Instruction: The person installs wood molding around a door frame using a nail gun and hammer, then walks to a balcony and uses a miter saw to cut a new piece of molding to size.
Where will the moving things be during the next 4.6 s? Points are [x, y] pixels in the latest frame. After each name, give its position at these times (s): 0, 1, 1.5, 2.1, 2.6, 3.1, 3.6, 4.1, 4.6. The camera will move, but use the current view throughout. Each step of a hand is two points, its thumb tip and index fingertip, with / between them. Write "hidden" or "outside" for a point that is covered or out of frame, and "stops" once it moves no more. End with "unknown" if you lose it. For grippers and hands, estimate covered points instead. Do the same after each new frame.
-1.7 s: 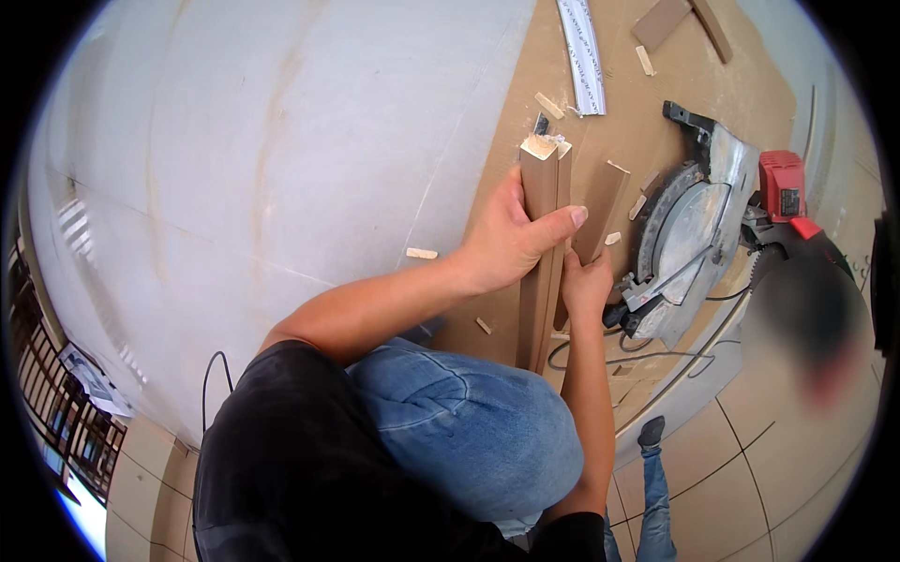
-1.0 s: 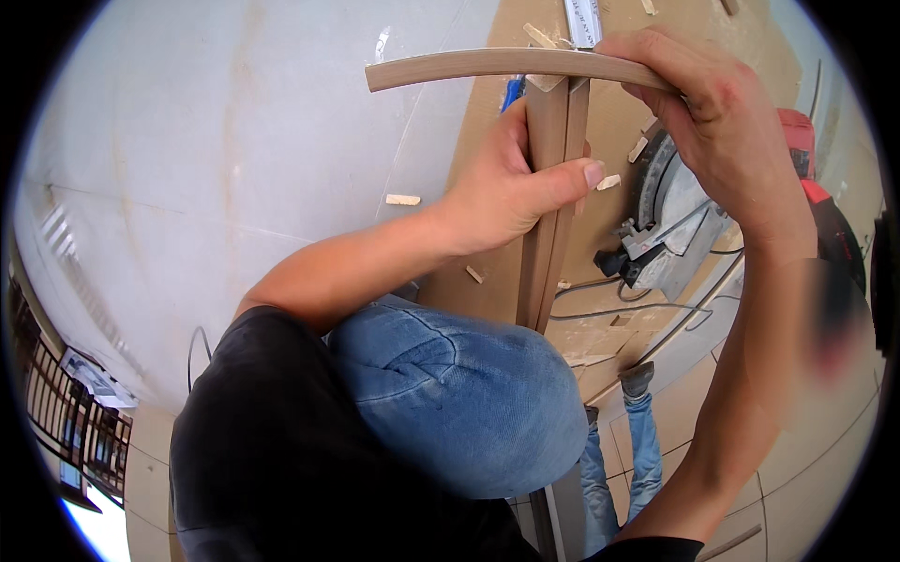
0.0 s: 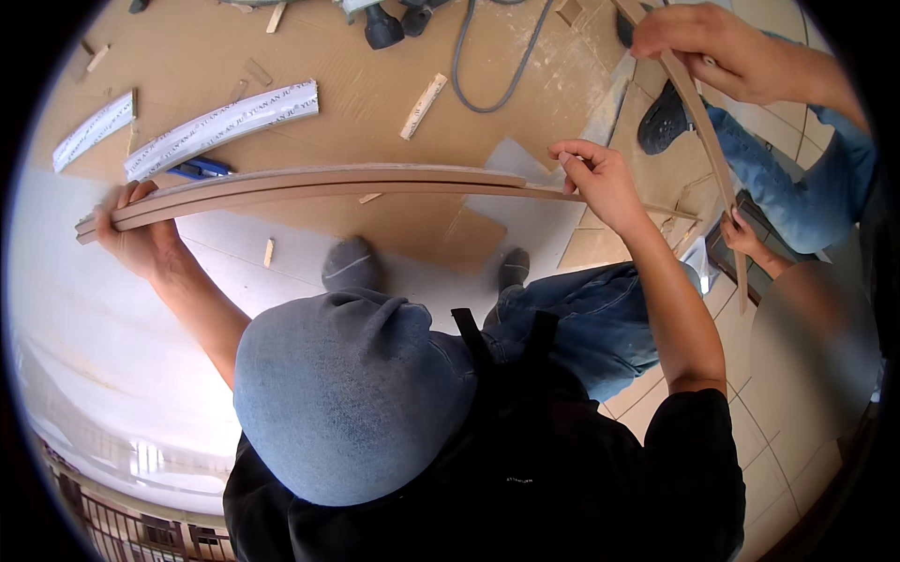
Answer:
wide brown molding board: [316, 176] [348, 126] [433, 94] [433, 94] [433, 94] [433, 94] [433, 94] [515, 113] [528, 137]
long thin brown molding strip: [422, 190] [424, 159] [411, 138] [460, 123] [481, 134] [472, 131] [492, 130] [565, 143] [576, 163]
left hand: [103, 209]/[113, 211] [104, 189]/[125, 168] [162, 129]/[183, 104] [312, 122]/[291, 118] [288, 110]/[244, 86] [288, 103]/[257, 88] [290, 92]/[252, 69] [292, 93]/[274, 72] [317, 114]/[313, 92]
right hand: [557, 155]/[547, 150] [509, 167]/[501, 159] [527, 175]/[525, 157] [583, 197]/[592, 189] [581, 172]/[593, 140] [561, 178]/[574, 141] [548, 168]/[555, 128] [557, 155]/[562, 126] [549, 156]/[555, 143]

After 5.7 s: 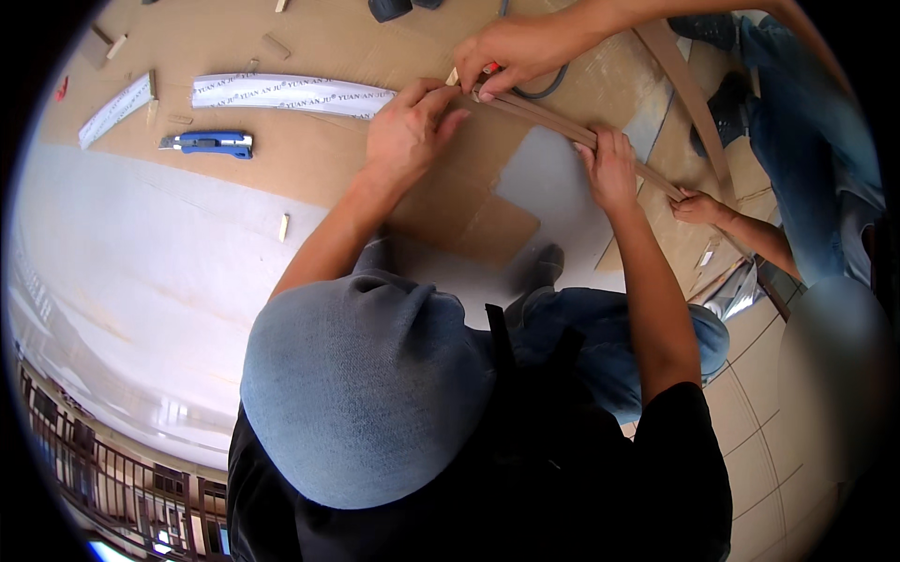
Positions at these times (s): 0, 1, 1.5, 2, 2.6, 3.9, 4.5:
wide brown molding board: [577, 129] [588, 140] [560, 122] [577, 126] [601, 136] [601, 138] [536, 97]
long thin brown molding strip: [640, 170] [651, 176] [628, 166] [656, 181] [657, 182] [634, 167] [588, 135]
red pencil: [492, 70] [492, 70] [492, 70] hidden hidden [708, 223] [690, 211]
left hand: [464, 114]/[459, 94] [532, 180]/[574, 166] [529, 115]/[527, 98] [520, 108]/[523, 96] [505, 101]/[512, 87] [483, 83]/[504, 72] [467, 78]/[482, 63]
right hand: [578, 146]/[594, 129] [570, 145]/[586, 128] [538, 119]/[546, 110] [623, 121]/[620, 115] [699, 198]/[713, 183] [700, 208]/[691, 197] [678, 201]/[681, 191]

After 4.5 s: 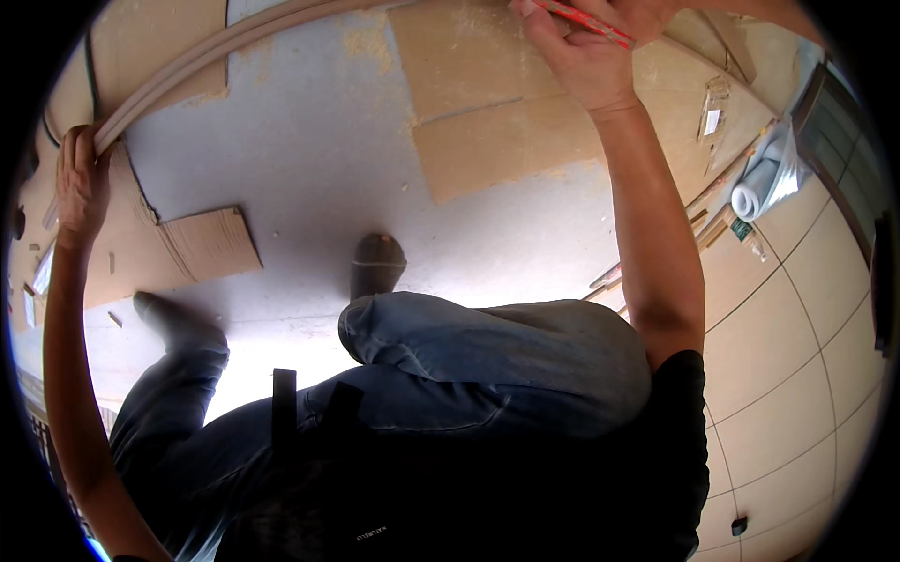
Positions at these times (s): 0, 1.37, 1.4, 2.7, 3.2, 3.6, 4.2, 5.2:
wide brown molding board: [260, 20] [220, 37] [214, 42] [65, 207] stops
long thin brown molding strip: [359, 4] [268, 33] [260, 36] [48, 211] hidden hidden hidden hidden
red pencil: [584, 20] [496, 105] stops
right hand: [531, 6]/outside [539, 53]/[525, 13] [546, 48]/[534, 7] [176, 85]/[190, 44] unknown

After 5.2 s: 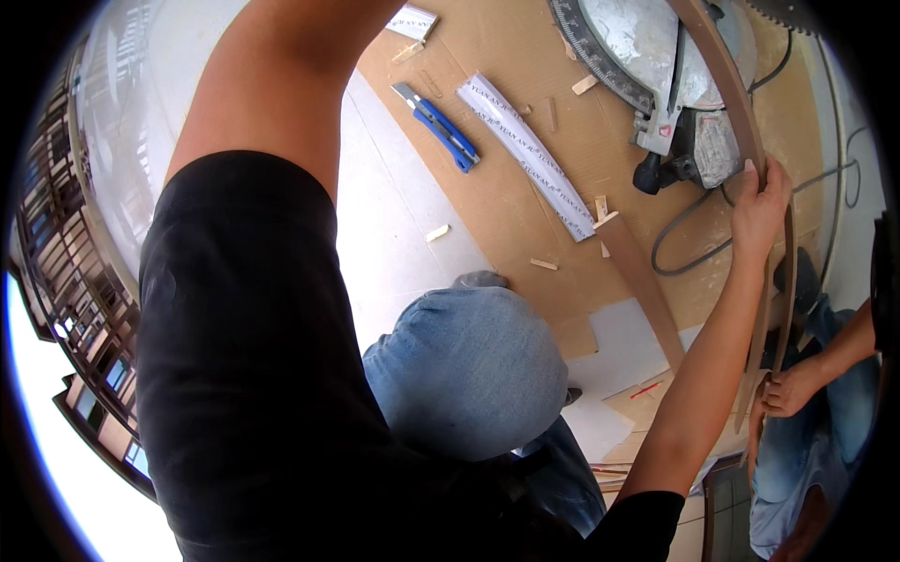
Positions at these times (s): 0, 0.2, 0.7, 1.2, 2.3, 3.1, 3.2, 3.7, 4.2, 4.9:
long thin brown molding strip: [748, 140] [731, 117] [708, 89] [701, 66] [701, 54] outside outside [706, 69] [712, 73] [719, 82]
miter saw with red handle: [668, 56] [668, 56] [668, 56] [668, 56] [641, 40] outside outside [634, 39] [650, 37] outside
right hand: [753, 161]/[766, 151] [736, 148]/[752, 144] [729, 148]/[744, 141] [742, 180]/[765, 172] [619, 163]/[620, 153] [513, 75]/[515, 85] [515, 74]/[518, 87] [501, 80]/[506, 81] [514, 91]/[507, 91] unknown

